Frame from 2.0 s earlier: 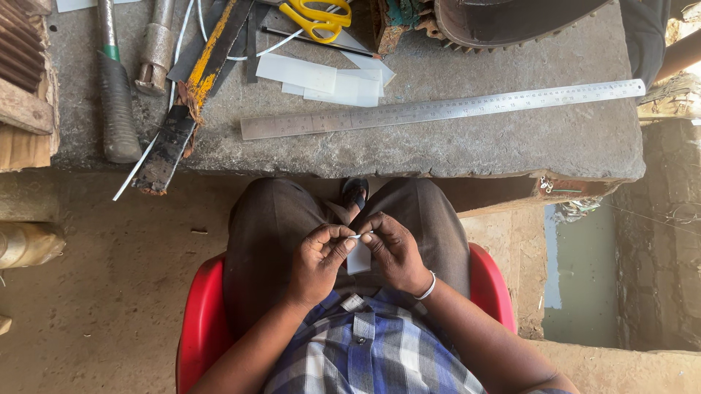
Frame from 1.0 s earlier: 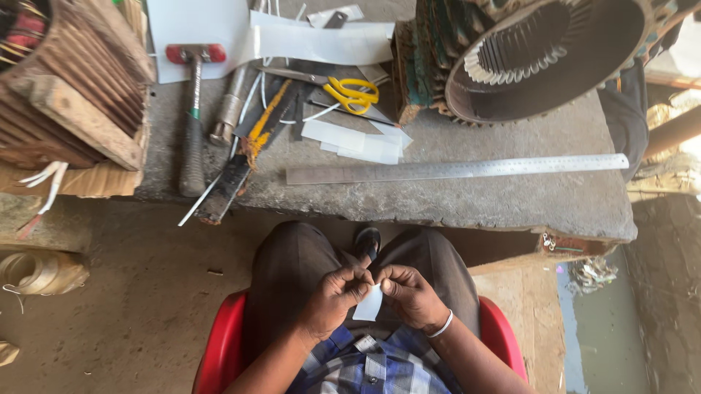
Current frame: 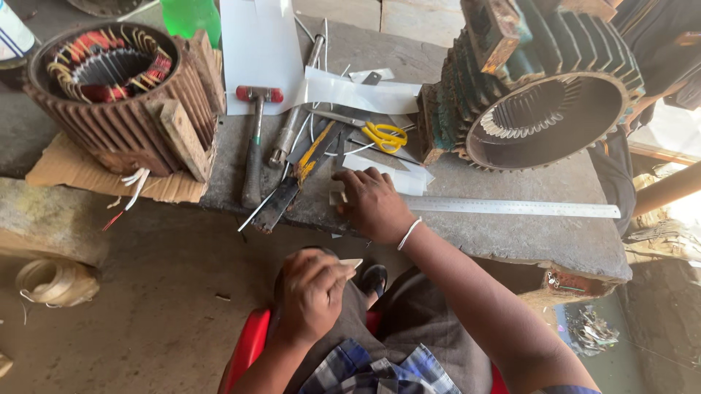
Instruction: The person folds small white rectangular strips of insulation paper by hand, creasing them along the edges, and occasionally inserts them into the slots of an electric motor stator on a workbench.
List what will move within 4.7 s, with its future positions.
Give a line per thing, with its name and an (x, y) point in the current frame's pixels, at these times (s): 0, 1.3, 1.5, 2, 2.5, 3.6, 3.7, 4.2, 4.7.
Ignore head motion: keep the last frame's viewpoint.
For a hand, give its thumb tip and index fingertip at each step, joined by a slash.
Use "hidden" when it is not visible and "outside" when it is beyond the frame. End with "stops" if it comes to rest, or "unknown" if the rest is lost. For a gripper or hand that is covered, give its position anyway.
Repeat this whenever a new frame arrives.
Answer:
small white insulation paper strip: (348, 266) (394, 214) (394, 213) (393, 212) (404, 214) (385, 209) (384, 210) (378, 222) (384, 267)
long steel ruler: (476, 206) (512, 197) (527, 205) (528, 202) (547, 196) (523, 197) (522, 199) (521, 199) (481, 197)
left hand: (346, 270)/(346, 267) (402, 244)/(419, 223) (400, 243)/(418, 221) (406, 245)/(404, 210) (415, 244)/(417, 228) (390, 239)/(409, 213) (390, 239)/(408, 215) (395, 241)/(403, 226) (382, 257)/(379, 253)
right hand: (340, 209)/(338, 176) (420, 205)/(412, 188) (419, 198)/(413, 185) (425, 215)/(415, 198) (442, 209)/(439, 201) (410, 195)/(404, 180) (411, 200)/(402, 184) (411, 202)/(401, 184) (401, 249)/(395, 239)

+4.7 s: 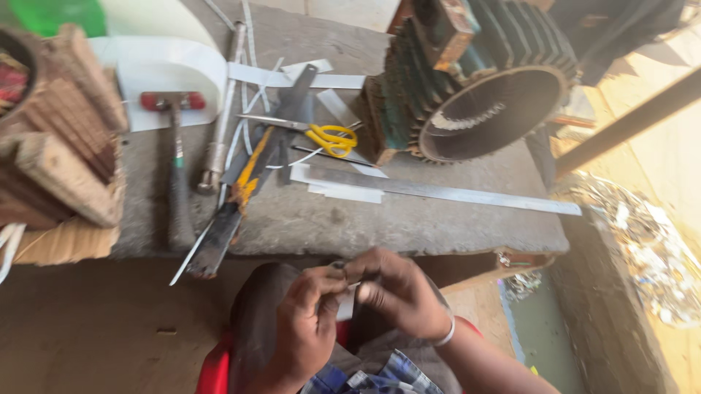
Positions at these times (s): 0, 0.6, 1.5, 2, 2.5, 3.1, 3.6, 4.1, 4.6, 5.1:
small white insulation paper strip: (346, 303) (378, 307) hidden hidden hidden hidden hidden hidden hidden hidden
small white insulation paper strip: (315, 180) (315, 180) (315, 180) (315, 180) (315, 180) (315, 180) (315, 180) (315, 180) (301, 206) (347, 288)
left hand: (343, 290)/(339, 286) (366, 316)/(364, 288) (362, 297)/(364, 283) (357, 298)/(359, 282) (356, 300)/(356, 287) (355, 305)/(358, 291) (355, 307)/(357, 292) (356, 311)/(359, 297) (356, 303)/(357, 296) (335, 282)/(339, 268)
right hand: (362, 281)/(354, 268) (387, 340)/(376, 301) (519, 117)/(520, 107) (511, 117)/(508, 110) (501, 122)/(507, 102) (507, 121)/(504, 116) (508, 108)/(505, 103) (349, 181)/(341, 172) (313, 240)/(308, 209) (352, 281)/(352, 246)

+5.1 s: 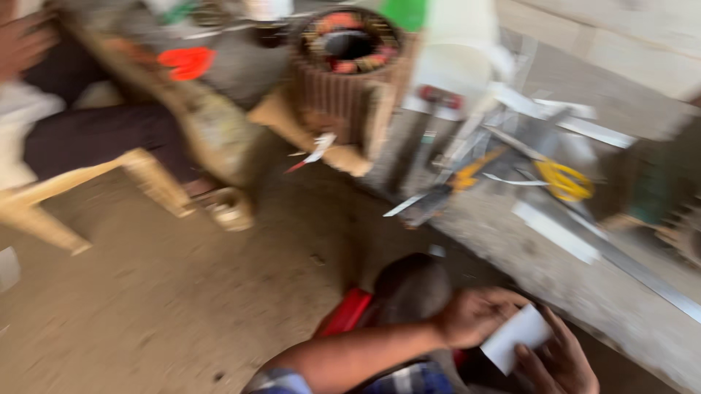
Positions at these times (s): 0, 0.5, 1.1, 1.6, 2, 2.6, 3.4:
small white insulation paper strip: (516, 338) (495, 365) (502, 383) (524, 393) (523, 391) (504, 383) (502, 388)
left hand: (517, 321)/(524, 313) (507, 348)/(504, 336) (514, 351)/(518, 350) (531, 369)/(530, 363) (521, 366)/(521, 363) (502, 360)/(504, 361) (515, 376)/(516, 376)
right hand: (528, 335)/(543, 306) (519, 333)/(515, 326) (517, 364)/(513, 356) (536, 374)/(529, 368) (539, 374)/(533, 369) (526, 373)/(513, 369) (526, 382)/(523, 379)

